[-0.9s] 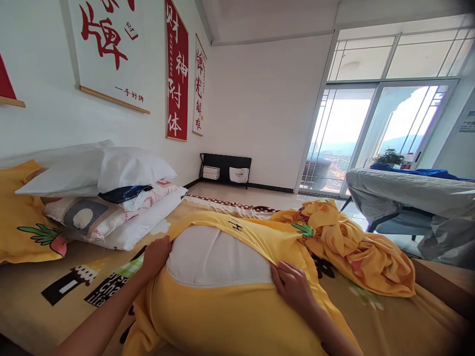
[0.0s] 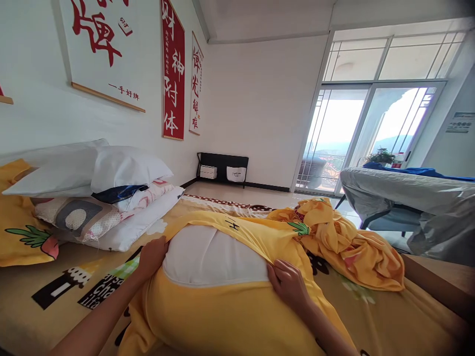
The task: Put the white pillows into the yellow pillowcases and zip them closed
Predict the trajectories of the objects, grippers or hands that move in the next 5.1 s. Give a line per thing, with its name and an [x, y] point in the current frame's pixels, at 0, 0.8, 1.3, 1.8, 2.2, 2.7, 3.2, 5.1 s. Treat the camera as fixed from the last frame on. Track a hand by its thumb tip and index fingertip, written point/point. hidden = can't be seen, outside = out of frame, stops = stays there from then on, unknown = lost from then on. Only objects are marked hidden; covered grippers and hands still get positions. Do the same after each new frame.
yellow pillowcase: [225, 300] [241, 312] [235, 295] [241, 298] [244, 296] [246, 299] [240, 293] [227, 280]
white pillow: [212, 256] [218, 241] [217, 243] [227, 246] [232, 236] [236, 249] [230, 232] [219, 235]
left hand: [166, 241]/[164, 248] [157, 211]/[157, 220] [164, 211]/[164, 219] [169, 214]/[167, 223] [180, 209]/[176, 218] [176, 211]/[178, 218] [171, 204]/[172, 211] [176, 228]/[170, 237]
right hand: [270, 265]/[275, 281] [314, 229]/[323, 257] [305, 244]/[311, 269] [324, 258]/[333, 285] [330, 259]/[338, 287] [313, 237]/[316, 258] [322, 243]/[329, 267] [289, 232]/[302, 253]

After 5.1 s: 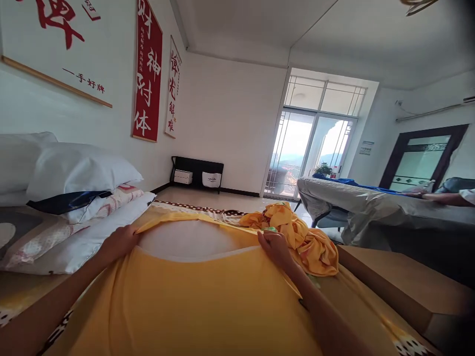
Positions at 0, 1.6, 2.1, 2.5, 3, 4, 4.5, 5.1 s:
yellow pillowcase: [200, 287] [216, 307] [208, 261] [207, 262] [204, 264] [211, 284] [204, 257] [192, 255]
white pillow: [193, 241] [195, 259] [198, 221] [203, 219] [202, 220] [207, 244] [212, 217] [211, 233]
left hand: [145, 238]/[136, 249] [201, 273]/[196, 281] [197, 230]/[188, 239] [193, 228]/[188, 234] [197, 231]/[192, 236] [179, 227]/[181, 222] [182, 198]/[183, 198] [187, 201]/[187, 205]
right hand: [257, 234]/[267, 251] [228, 253]/[228, 256] [235, 218]/[236, 223] [232, 216]/[232, 222] [229, 222]/[229, 230] [238, 237]/[238, 248] [242, 213]/[239, 223] [240, 213]/[236, 224]

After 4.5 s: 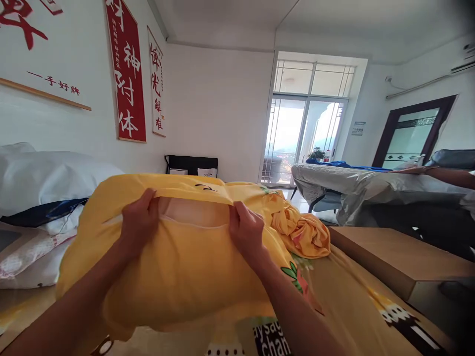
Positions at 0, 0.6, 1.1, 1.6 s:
yellow pillowcase: [189, 252] [176, 252] [175, 248] [178, 237]
white pillow: [195, 213] [194, 229] [184, 227] [187, 210]
left hand: [162, 198]/[165, 197] [166, 200]/[168, 204] [164, 197]/[165, 205] [159, 187]/[160, 193]
right hand: [225, 206]/[224, 215] [221, 206]/[219, 217] [213, 202]/[211, 215] [218, 196]/[219, 208]

